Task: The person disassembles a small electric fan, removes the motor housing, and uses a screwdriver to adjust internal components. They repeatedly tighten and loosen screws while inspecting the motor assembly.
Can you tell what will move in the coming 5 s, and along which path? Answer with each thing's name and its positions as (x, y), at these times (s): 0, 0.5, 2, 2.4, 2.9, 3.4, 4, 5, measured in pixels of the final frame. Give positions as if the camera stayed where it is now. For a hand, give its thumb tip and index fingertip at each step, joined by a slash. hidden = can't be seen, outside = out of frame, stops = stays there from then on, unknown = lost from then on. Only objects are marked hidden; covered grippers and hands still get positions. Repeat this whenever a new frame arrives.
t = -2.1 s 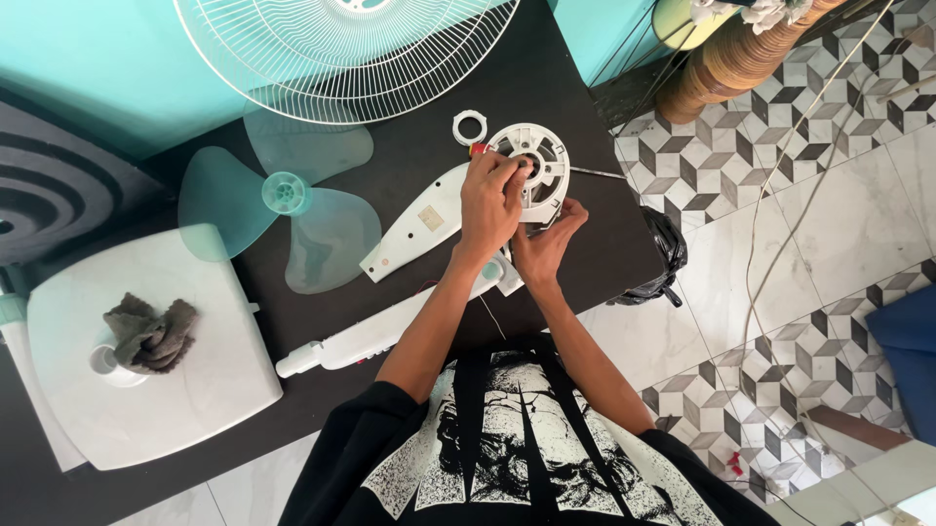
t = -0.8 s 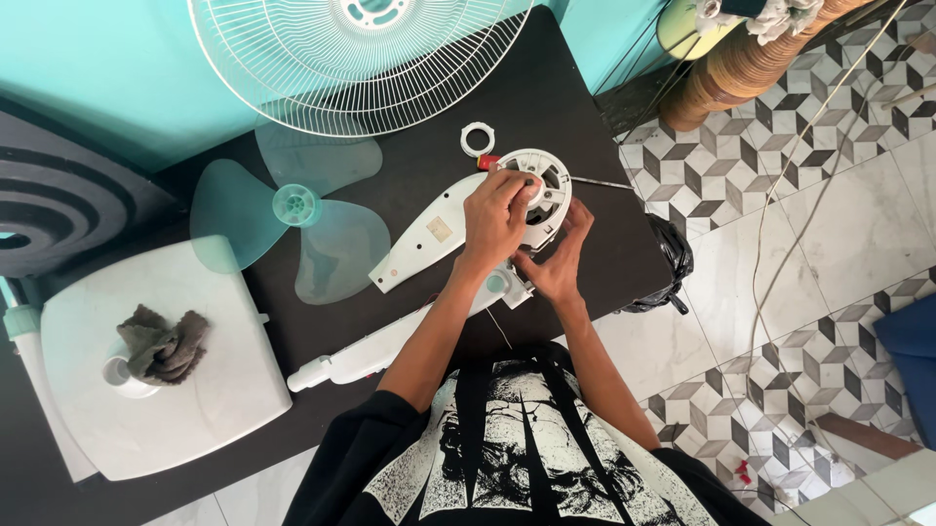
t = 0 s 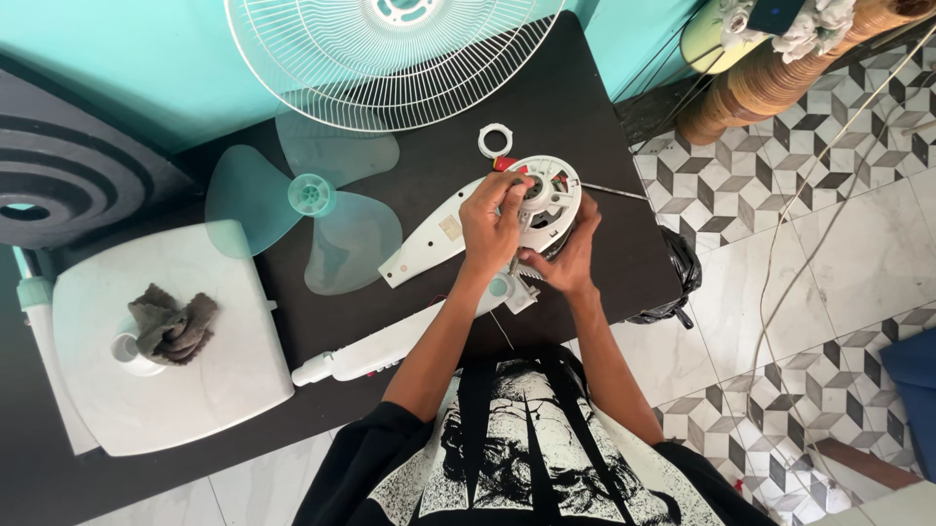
fan motor with round white front plate: (540, 203) (529, 199) (512, 197) (497, 199) (489, 198) (496, 204) (505, 202) (526, 192)
white vented motor cover: (537, 263) (542, 261) (573, 229) (570, 227) (591, 168) (575, 127) (578, 101) (578, 101)
left hand: (521, 181)/(528, 181) (501, 178)/(512, 177) (469, 180)/(486, 178) (460, 185)/(475, 181) (450, 187)/(460, 185) (462, 190)/(469, 189) (454, 187)/(468, 185) (478, 149)/(491, 145)
right hand: (516, 254)/(575, 192) (526, 251)/(549, 182) (536, 227)/(601, 184) (545, 244)/(597, 204) (589, 208)/(643, 173) (561, 126)/(597, 75) (565, 214)/(510, 187) (558, 227)/(535, 200)

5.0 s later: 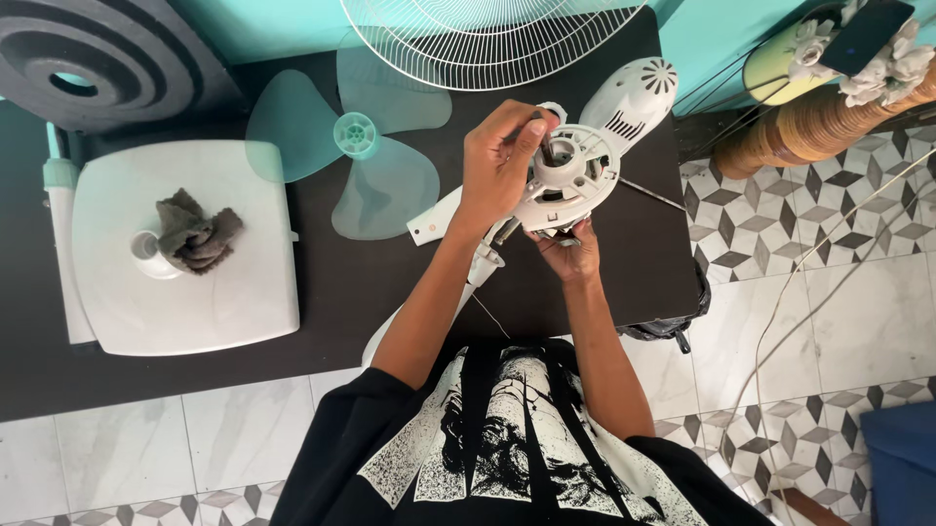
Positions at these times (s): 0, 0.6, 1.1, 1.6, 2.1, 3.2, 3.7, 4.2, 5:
fan motor with round white front plate: (567, 178) (561, 186) (575, 178) (625, 188) (618, 186) (620, 188) (625, 183) (622, 177) (614, 181)
white fan column with teal button panel: (443, 300) (419, 312) (428, 294) (431, 249) (433, 234) stops
left hand: (543, 117)/(555, 117) (387, 393)/(364, 348) (377, 378)/(365, 315) (366, 292)/(388, 228) (489, 231)/(474, 176) (620, 216)/(629, 146) (621, 194)/(618, 140) (620, 182)/(621, 133) (609, 186)/(611, 131)
right hand: (585, 223)/(566, 192) (578, 222)/(558, 198) (586, 211)/(562, 196) (633, 229)/(616, 204) (624, 232)/(612, 203) (616, 242)/(621, 211) (622, 237)/(634, 204) (617, 231)/(637, 213) (617, 233)/(629, 209)

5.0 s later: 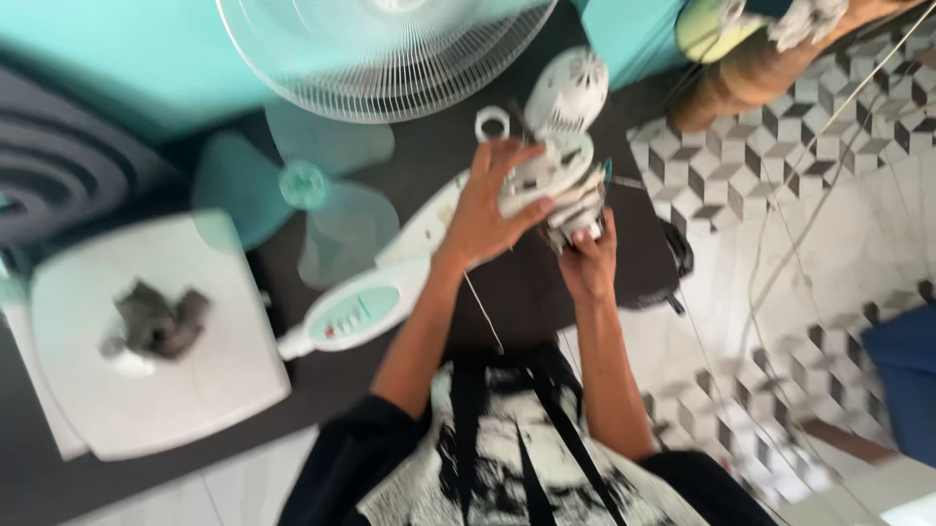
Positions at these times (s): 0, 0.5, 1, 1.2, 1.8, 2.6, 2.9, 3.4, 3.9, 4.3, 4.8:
fan motor with round white front plate: (560, 184) (553, 174) (550, 172) (545, 172) stops
left hand: (551, 197)/(540, 142) (542, 191)/(534, 138) (540, 184)/(531, 132) (536, 182)/(527, 132) (528, 182)/(522, 134) (503, 181)/(516, 154) (522, 187)/(528, 161) (527, 192)/(530, 165) (526, 200)/(530, 172) (524, 188)/(527, 164) (519, 194)/(524, 168)
right hand: (578, 231)/(586, 202) (570, 220)/(583, 199) (567, 217)/(579, 196) (564, 217)/(578, 198) (562, 218)/(576, 204) stops

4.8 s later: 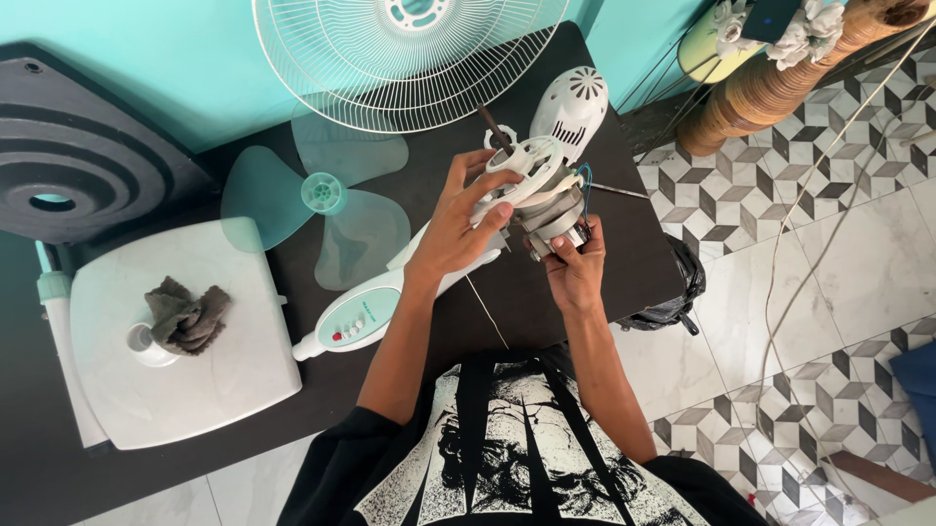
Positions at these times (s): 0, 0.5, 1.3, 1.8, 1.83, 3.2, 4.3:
fan motor with round white front plate: (537, 188) (536, 190) (538, 196) (539, 196) (538, 196) (518, 181) (508, 193)
left hand: (512, 204)/(519, 181) (516, 199)/(523, 178) (528, 220)/(525, 189) (521, 202)/(519, 172) (521, 201)/(517, 170) (499, 126)/(512, 122) (497, 183)/(485, 164)
right hand: (556, 236)/(570, 222) (553, 236)/(569, 223) (556, 242)/(566, 215) (559, 244)/(562, 205) (559, 243)/(563, 206) (543, 224)/(551, 206) (536, 241)/(532, 204)

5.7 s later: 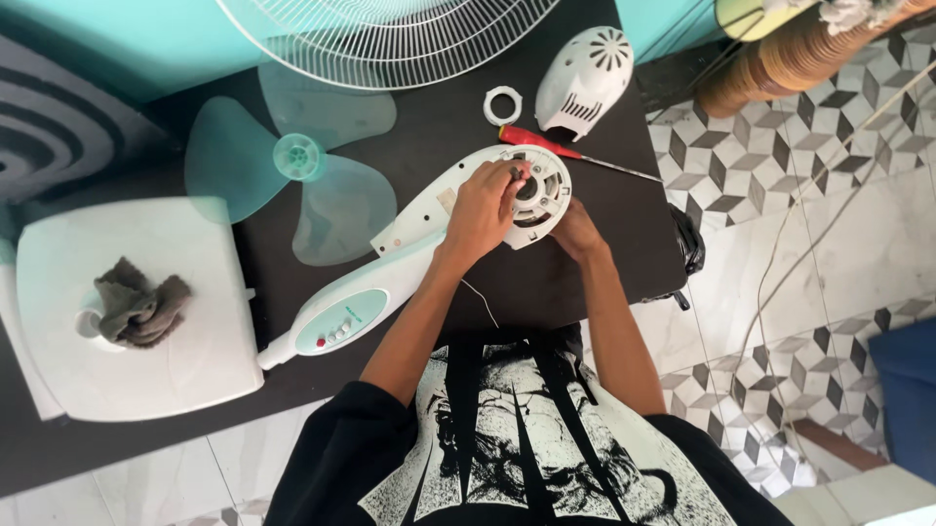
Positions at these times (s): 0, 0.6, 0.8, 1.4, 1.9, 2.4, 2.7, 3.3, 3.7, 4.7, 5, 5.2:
red-handled screwdriver: (576, 155) (576, 155) (576, 155) (576, 155) (576, 155) (576, 155) (576, 155) (576, 155) (565, 147) (654, 149) (669, 146) (653, 158)
left hand: (519, 184)/(524, 172) (535, 195)/(538, 185) (533, 196)/(538, 185) (528, 196)/(541, 176) (526, 206)/(538, 195) (536, 212)/(534, 190) (533, 196)/(538, 156) (530, 186)/(528, 152) (531, 196)/(531, 165) stops
right hand: (545, 198)/(533, 190) (560, 207)/(567, 194) (557, 206)/(560, 194) (548, 210)/(557, 184) (550, 210)/(564, 184) (556, 198)/(563, 182) (553, 183)/(556, 172) (555, 177)/(555, 168) (566, 153)/(562, 128) (645, 165)/(646, 158) (648, 150)/(649, 141) (634, 161)/(634, 151)

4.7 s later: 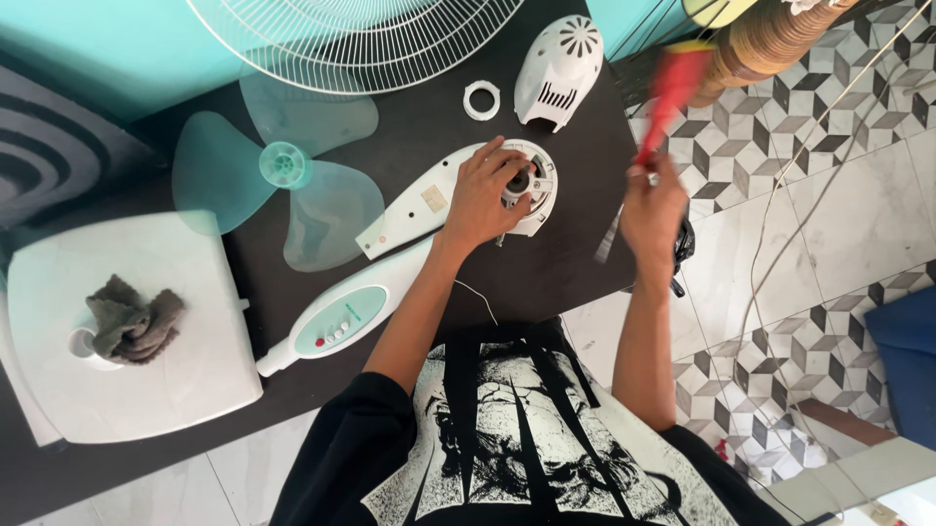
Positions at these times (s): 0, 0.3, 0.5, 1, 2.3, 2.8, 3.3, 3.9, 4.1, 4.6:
red-handled screwdriver: (648, 153) (658, 154) (642, 165) (644, 168) (595, 142) (577, 141) (559, 112) (570, 123) (566, 118) (540, 131)
left hand: (526, 198)/(528, 170) (524, 198)/(525, 172) (525, 198)/(526, 173) (528, 194)/(526, 169) (523, 168)/(516, 160) (522, 168)/(517, 160) (522, 164)/(517, 157) (519, 163)/(515, 156) (516, 160)/(511, 151) (520, 166)/(512, 151)
right hand: (639, 166)/(640, 160) (642, 154)/(642, 145) (628, 165)/(627, 155) (627, 167)/(625, 157) (575, 146)/(587, 134) (551, 142)/(578, 128) (544, 121)/(560, 96) (531, 123)/(557, 109) (544, 124)/(560, 102) (523, 134)/(542, 105)

